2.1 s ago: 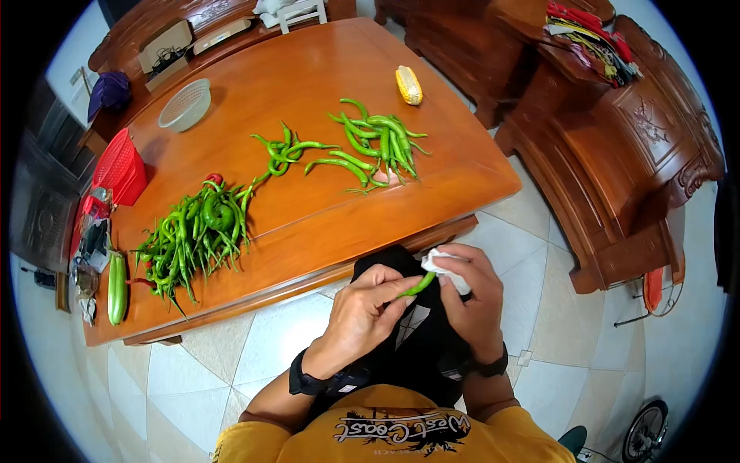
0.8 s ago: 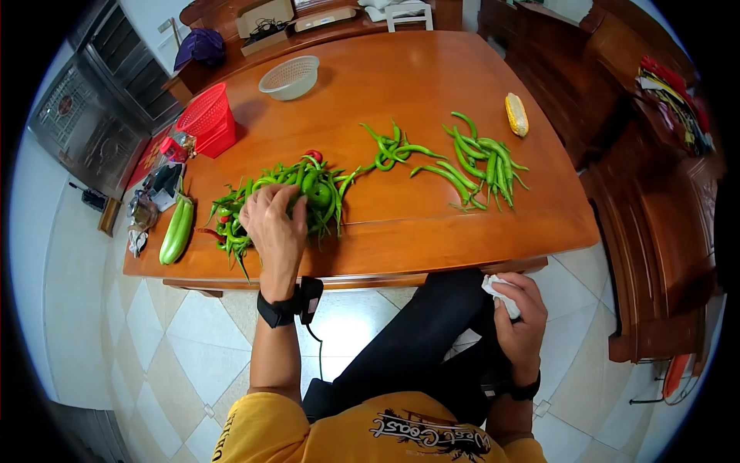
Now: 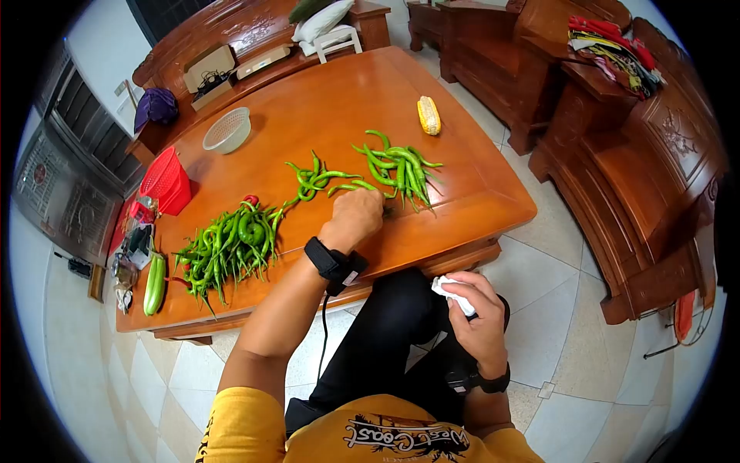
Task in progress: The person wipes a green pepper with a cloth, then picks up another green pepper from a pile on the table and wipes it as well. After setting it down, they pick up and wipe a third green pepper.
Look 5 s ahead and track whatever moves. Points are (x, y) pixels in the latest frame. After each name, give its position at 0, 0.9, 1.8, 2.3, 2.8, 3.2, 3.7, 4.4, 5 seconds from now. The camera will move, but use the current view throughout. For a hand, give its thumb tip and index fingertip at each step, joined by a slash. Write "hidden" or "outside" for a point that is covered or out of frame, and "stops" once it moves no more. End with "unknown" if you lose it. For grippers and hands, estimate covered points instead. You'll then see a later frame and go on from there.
long green chili pepper: (346, 188) (355, 242) (370, 270) (369, 274) (378, 280) (378, 288) (384, 284) (379, 285) (376, 286)
white cloth: (453, 294) (421, 297) (357, 306) (362, 300) (375, 297) (395, 277) (399, 277) (393, 277) (385, 291)
left hand: (373, 210)/(372, 211) (337, 267)/(339, 247) (364, 312)/(374, 303) (362, 316)/(375, 309) (369, 319)/(378, 303) (365, 314)/(369, 295) (361, 308)/(367, 295) (357, 307)/(360, 293) (359, 307)/(354, 297)
right hand: (453, 300)/(448, 285) (420, 305)/(413, 289) (363, 311)/(348, 303) (368, 306)/(354, 294) (378, 304)/(366, 291) (397, 284)/(386, 270) (399, 281)/(390, 269) (398, 278)/(385, 267) (383, 298)/(374, 282)

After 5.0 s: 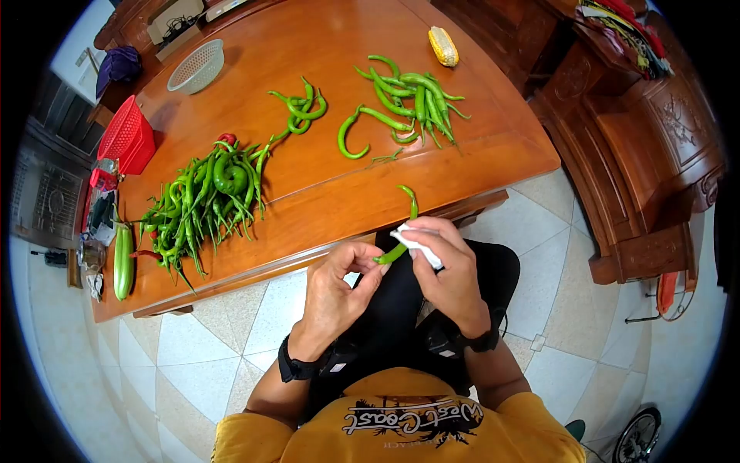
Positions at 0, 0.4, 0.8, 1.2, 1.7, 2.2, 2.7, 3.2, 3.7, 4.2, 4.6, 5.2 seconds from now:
long green chili pepper: (406, 240) (403, 239) (405, 228) (407, 227) (410, 223) (399, 215) (381, 219) (374, 231) (371, 234) (369, 226) (374, 231) (375, 236)
white cloth: (417, 245) (418, 238) (408, 251) (399, 263) (400, 256) (397, 244) (391, 236) (396, 219) (393, 221) (390, 257) (385, 244) (397, 226)
left hand: (383, 268)/(377, 255) (381, 269)/(376, 258) (382, 268)/(378, 258) (380, 265)/(380, 247) (373, 259)/(381, 243) (373, 252)/(387, 247) (375, 257)/(392, 264) (375, 261)/(393, 274) (368, 261)/(390, 277) (364, 255)/(384, 273) stops
right hand: (413, 254)/(404, 235) (416, 246)/(408, 226) (408, 259)/(398, 241) (394, 272)/(385, 253) (399, 264)/(389, 246) (399, 251)/(389, 234) (396, 244)/(384, 226) (399, 227)/(386, 209) (399, 227)/(384, 212) (393, 259)/(374, 246) (388, 244)/(372, 232) (403, 228)/(390, 211)

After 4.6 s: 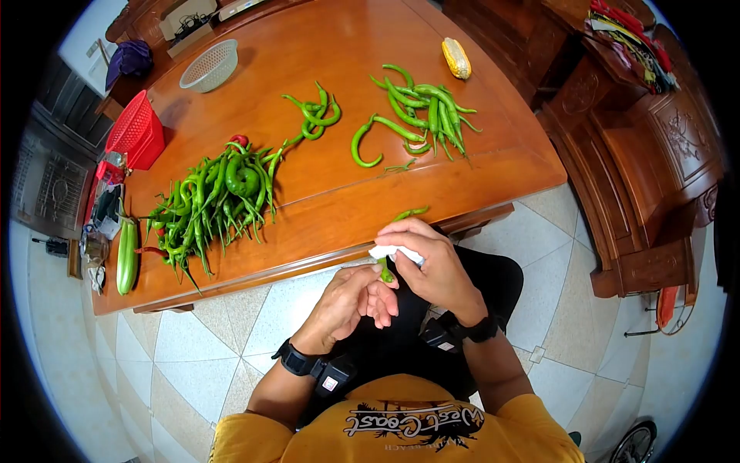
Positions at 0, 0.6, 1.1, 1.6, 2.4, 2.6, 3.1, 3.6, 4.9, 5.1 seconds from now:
long green chili pepper: (385, 240) (386, 245) (393, 247) (398, 245) (421, 264) (433, 263) (437, 264) (429, 267) (448, 274) (453, 275)
white cloth: (395, 252) (408, 235) (400, 264) (401, 273) (439, 264) (450, 252) (452, 252) (447, 262) (444, 301) (453, 299)
left hand: (374, 264)/(393, 285) (375, 263)/(393, 285) (373, 262)/(390, 285) (383, 270)/(397, 279) (408, 301)/(410, 288) (411, 308)/(413, 288) (409, 307)/(411, 285) (403, 296)/(403, 275) (417, 303)/(415, 275) (416, 311)/(421, 288)
right hand: (399, 253)/(384, 241) (413, 238)/(402, 220) (404, 266)/(386, 254) (404, 274)/(386, 260) (438, 267)/(426, 250) (449, 255)/(437, 239) (454, 256)/(439, 241) (443, 271)/(430, 256) (428, 291)/(423, 284) (438, 287)/(434, 280)

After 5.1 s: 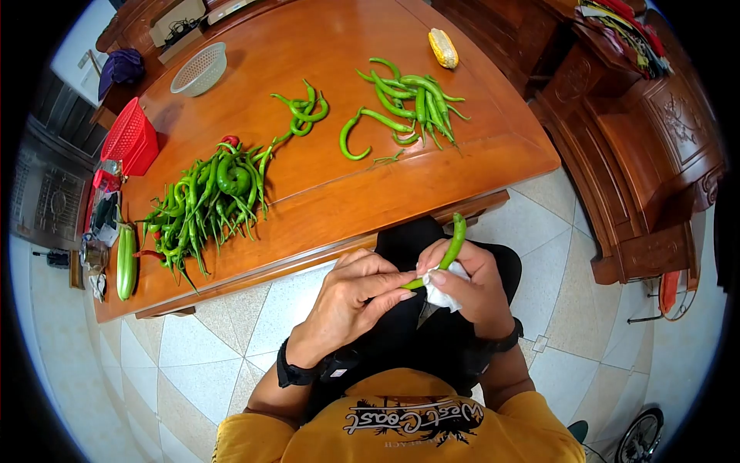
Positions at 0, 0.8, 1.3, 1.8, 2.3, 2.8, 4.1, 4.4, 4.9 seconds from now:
long green chili pepper: (444, 263) (411, 257) (420, 268) (404, 271) (401, 272) (405, 270) (403, 271) (414, 265) (391, 275)
white cloth: (445, 287) (439, 271) (455, 254) (429, 262) (428, 274) (442, 262) (434, 272) (455, 256) (433, 280)
left hand: (408, 301)/(412, 278) (408, 279)/(404, 261) (407, 290)/(406, 274) (404, 287)/(404, 270) (405, 283)/(405, 268) (404, 280)/(406, 268) (407, 280)/(409, 263) (407, 282)/(407, 263) (404, 279)/(403, 266)
right hand: (429, 276)/(425, 269) (426, 280)/(424, 247) (450, 244)/(440, 227) (432, 275)/(408, 242) (427, 278)/(410, 247) (439, 264)/(425, 233) (427, 270)/(416, 238) (448, 251)/(443, 224) (414, 292)/(411, 261)

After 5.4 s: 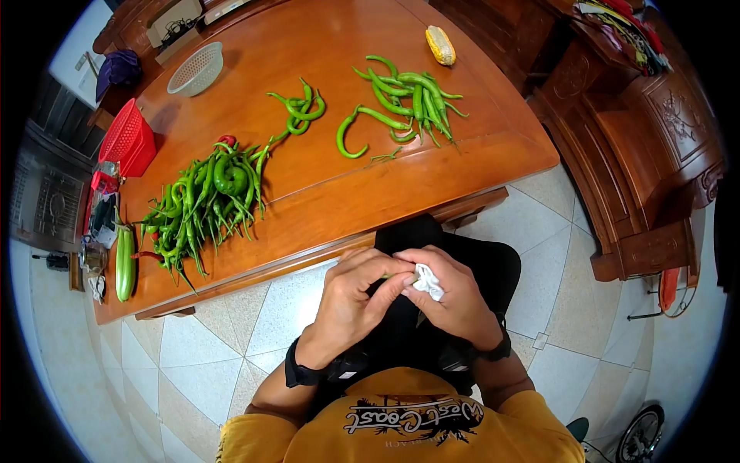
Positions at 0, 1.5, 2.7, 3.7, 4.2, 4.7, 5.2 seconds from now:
long green chili pepper: hidden (450, 280) (451, 269) (456, 252) (443, 244) (453, 252) (443, 252)
white cloth: (425, 281) (485, 248) (476, 255) (472, 252) (438, 257) (481, 231) (469, 241)
left hand: (411, 281)/(409, 269) (424, 309)/(421, 291) (425, 297)/(424, 279) (424, 295)/(425, 282) (418, 288)/(422, 273) (427, 299)/(425, 286) (421, 298)/(421, 281)
right hand: (400, 290)/(402, 255) (472, 242)/(465, 223) (471, 251)/(458, 239) (474, 259)/(455, 222) (432, 268)/(420, 227) (484, 238)/(463, 213) (466, 244)/(451, 221)

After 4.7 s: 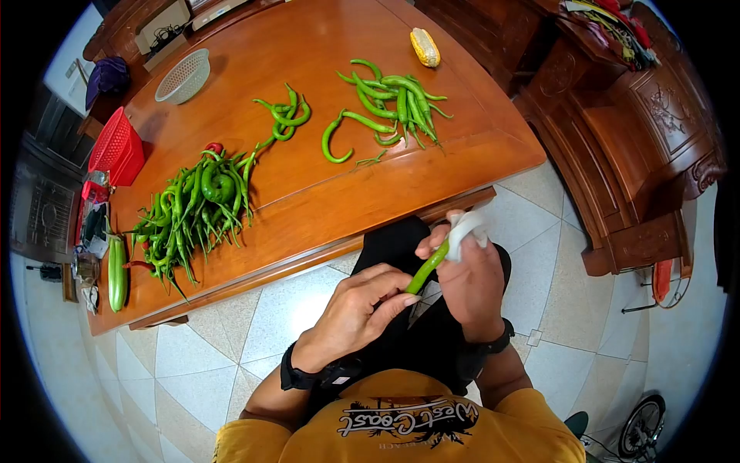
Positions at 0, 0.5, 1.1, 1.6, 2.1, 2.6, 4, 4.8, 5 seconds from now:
long green chili pepper: (439, 253) (429, 253) (434, 246) (433, 252) (437, 262) (421, 263) stops
white cloth: (467, 231) (455, 242) (436, 262) (444, 256) (463, 243) (451, 254) (424, 265) (448, 254) (429, 266)
left hand: (415, 301)/(413, 288) (410, 300)/(409, 283) (412, 299)/(409, 284) (409, 294)/(415, 270) (395, 286)/(404, 267) (392, 288)/(382, 267) (384, 271)/(384, 253) stops
right hand: (470, 238)/(449, 214) (452, 245)/(436, 223) (426, 272)/(414, 242) (434, 262)/(418, 235) (461, 246)/(445, 216) (438, 256)/(438, 236) (428, 284)/(427, 221) (441, 250)/(433, 236) (422, 264)/(412, 246)

